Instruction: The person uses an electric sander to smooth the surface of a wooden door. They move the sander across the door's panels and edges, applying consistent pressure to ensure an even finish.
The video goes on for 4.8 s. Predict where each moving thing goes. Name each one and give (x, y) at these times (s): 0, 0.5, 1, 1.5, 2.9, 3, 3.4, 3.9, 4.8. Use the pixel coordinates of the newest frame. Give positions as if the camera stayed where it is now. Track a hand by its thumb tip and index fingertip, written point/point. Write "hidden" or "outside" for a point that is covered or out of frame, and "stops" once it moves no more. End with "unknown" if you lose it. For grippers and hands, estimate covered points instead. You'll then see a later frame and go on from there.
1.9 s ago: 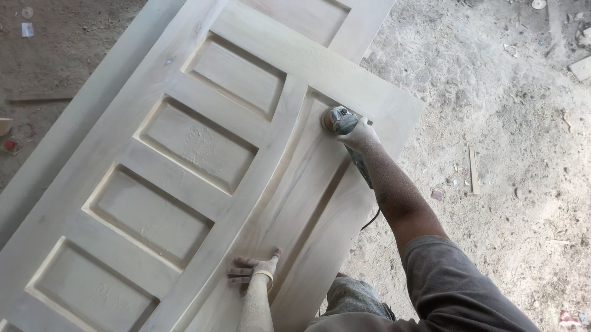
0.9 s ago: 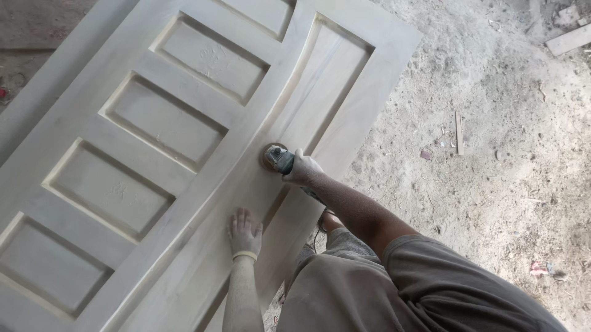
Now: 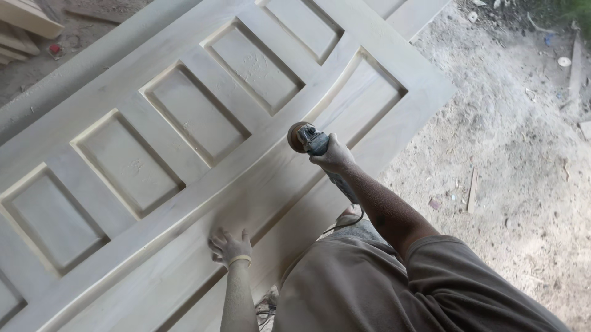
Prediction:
teal corded electric sander: (322, 150) (305, 123) (341, 65) (337, 80) (247, 46) (251, 51) (293, 89) (302, 147) (250, 104)
left hand: (246, 229)/(220, 225) (280, 192)/(237, 204) (281, 195)/(239, 208) (254, 177)/(227, 208) (269, 168)/(232, 189) (267, 166)/(230, 188) (264, 166)/(227, 189) (259, 183)/(235, 189) (260, 180)/(226, 189)
right hand: (311, 158)/(327, 141) (303, 133)/(310, 114) (336, 73)/(348, 56) (333, 89)/(343, 69) (244, 57)/(252, 35) (253, 62)/(257, 40) (302, 97)/(299, 79) (312, 157)/(309, 137) (252, 120)/(255, 95)

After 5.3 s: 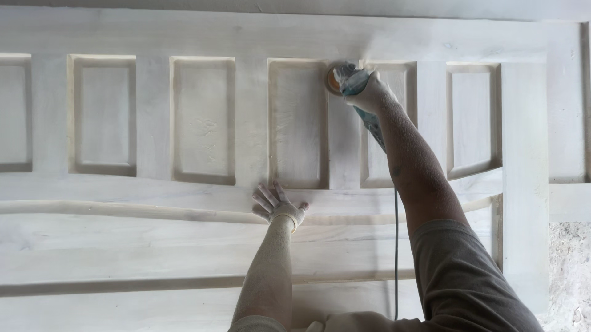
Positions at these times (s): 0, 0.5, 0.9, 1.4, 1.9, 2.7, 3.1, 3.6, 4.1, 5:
teal corded electric sander: (357, 92) (373, 102) (371, 169) (349, 214) (301, 206) (301, 105) (300, 68) (282, 137) (277, 163) (259, 106)
left hand: (308, 203)/(273, 180) (308, 201)/(274, 179) (311, 201)/(276, 178) (282, 193)/(266, 172) (233, 178)/(210, 163) (250, 186)/(220, 176) (249, 188)/(219, 176) (233, 182)/(209, 169) (236, 182)/(198, 170) (231, 190)/(193, 166)
right hand: (347, 104)/(374, 79) (362, 114)/(389, 92) (367, 187)/(384, 161) (341, 230)/(358, 205) (296, 223)/(310, 198) (292, 121)/(314, 95) (288, 81)/(316, 56) (279, 157)/(292, 125) (282, 181)/(288, 154) (253, 124)/(268, 89)

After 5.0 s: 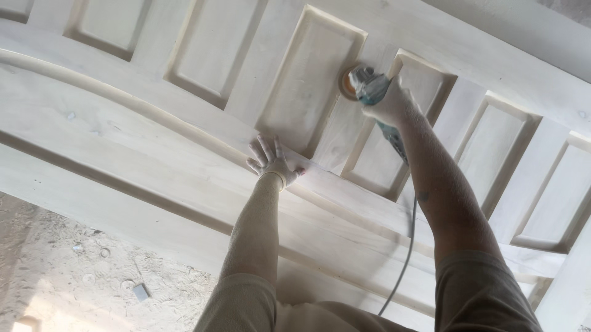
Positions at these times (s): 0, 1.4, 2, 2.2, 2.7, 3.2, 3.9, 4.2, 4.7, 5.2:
teal corded electric sander: (374, 98) (295, 160) (325, 55) (324, 62) (293, 147) (327, 107) (306, 108) (293, 148) (264, 183) (227, 175)
left hand: (304, 170)/(274, 135) (238, 153)/(202, 134) (246, 158)/(207, 134) (247, 157)/(208, 133) (249, 169)/(203, 127) (251, 172)/(207, 129) (246, 172)/(201, 129) (242, 169)/(196, 129) (218, 141)/(204, 128) (171, 144)/(132, 113)
right hand: (364, 114)/(388, 84) (285, 173)/(308, 153) (310, 68)/(344, 50) (310, 72)/(342, 54) (291, 167)/(305, 139) (318, 123)/(342, 100) (299, 128)/(320, 98) (289, 171)/(308, 145) (257, 203)/(277, 177) (220, 197)/(242, 169)

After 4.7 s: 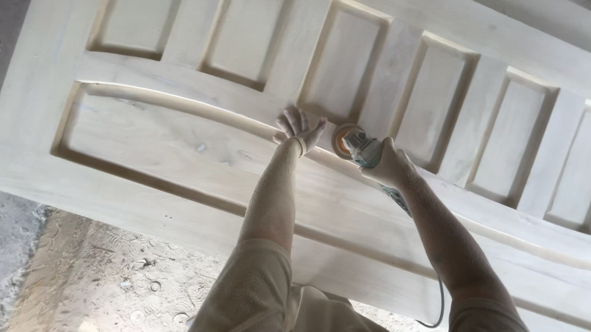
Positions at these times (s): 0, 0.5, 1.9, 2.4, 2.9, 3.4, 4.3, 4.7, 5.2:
teal corded electric sander: (369, 157) (335, 150) (335, 77) (337, 105) (368, 31) (330, 116) (230, 138) (252, 81) (279, 15)
left hand: (325, 118)/(301, 109) (273, 123)/(237, 95) (267, 132)/(228, 104) (271, 131)/(228, 100) (271, 129)/(229, 97) (263, 124)/(223, 93) (193, 129)/(166, 102) (207, 139)/(177, 111) (210, 139)/(179, 113)
right hand: (364, 175)/(380, 152) (330, 169)/(348, 144) (332, 97)/(348, 70) (333, 123)/(349, 100) (355, 45)/(386, 27) (322, 131)/(342, 110) (223, 155)/(245, 130) (242, 97)/(268, 74) (265, 30)/(297, 15)

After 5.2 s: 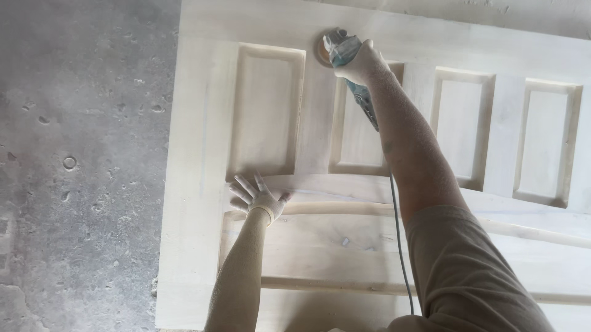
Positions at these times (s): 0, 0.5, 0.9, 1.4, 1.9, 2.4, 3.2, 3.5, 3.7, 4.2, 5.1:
teal corded electric sander: (348, 61) (336, 156) (327, 176) (336, 75) (334, 127) (335, 185) (331, 209) (366, 203) (384, 201) (432, 200) (405, 205)
left hand: (291, 193)/(255, 172) (282, 186)/(250, 174) (278, 182)/(251, 171) (290, 196)/(252, 174) (280, 185)/(244, 163) (269, 187)/(254, 163) (267, 203)/(248, 186) (270, 201)/(247, 185) (270, 202)/(247, 185) (271, 204)/(246, 187) (278, 199)/(244, 187)
right hand: (338, 80)/(365, 56) (337, 178)/(347, 147) (333, 199)/(338, 167) (328, 94)/(353, 60) (328, 140)/(353, 107) (324, 195)/(346, 171) (321, 225)/(347, 202) (353, 214)/(384, 200) (370, 210)/(402, 200) (415, 193)/(449, 195) (394, 211)/(423, 203)

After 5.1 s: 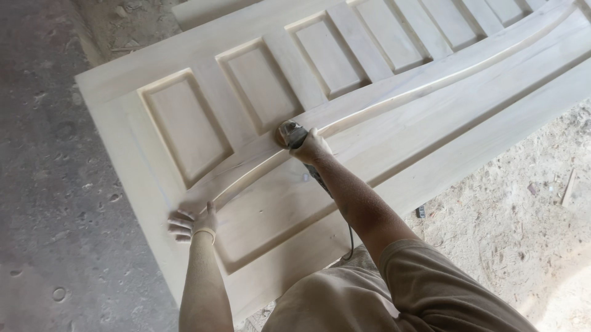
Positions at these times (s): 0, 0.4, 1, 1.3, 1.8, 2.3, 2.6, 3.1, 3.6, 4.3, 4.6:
teal corded electric sander: (299, 144) (389, 91) (423, 90) (380, 90) (297, 94) (272, 78) (270, 80) (269, 82) (272, 83) (263, 61) (247, 35)
left hand: (211, 200)/(180, 207) (295, 142)/(268, 135) (348, 118)/(330, 107) (303, 108)/(284, 99) (243, 121)/(220, 118) stops
right hand: (292, 152)/(312, 135) (381, 99)/(402, 86) (413, 92)/(435, 77) (370, 94)/(390, 76) (290, 103)/(298, 82) (276, 91)/(275, 70) (271, 91)/(272, 69) (273, 93)/(272, 71) (277, 96)/(276, 74) (268, 74)/(268, 53) (249, 48)/(253, 22)

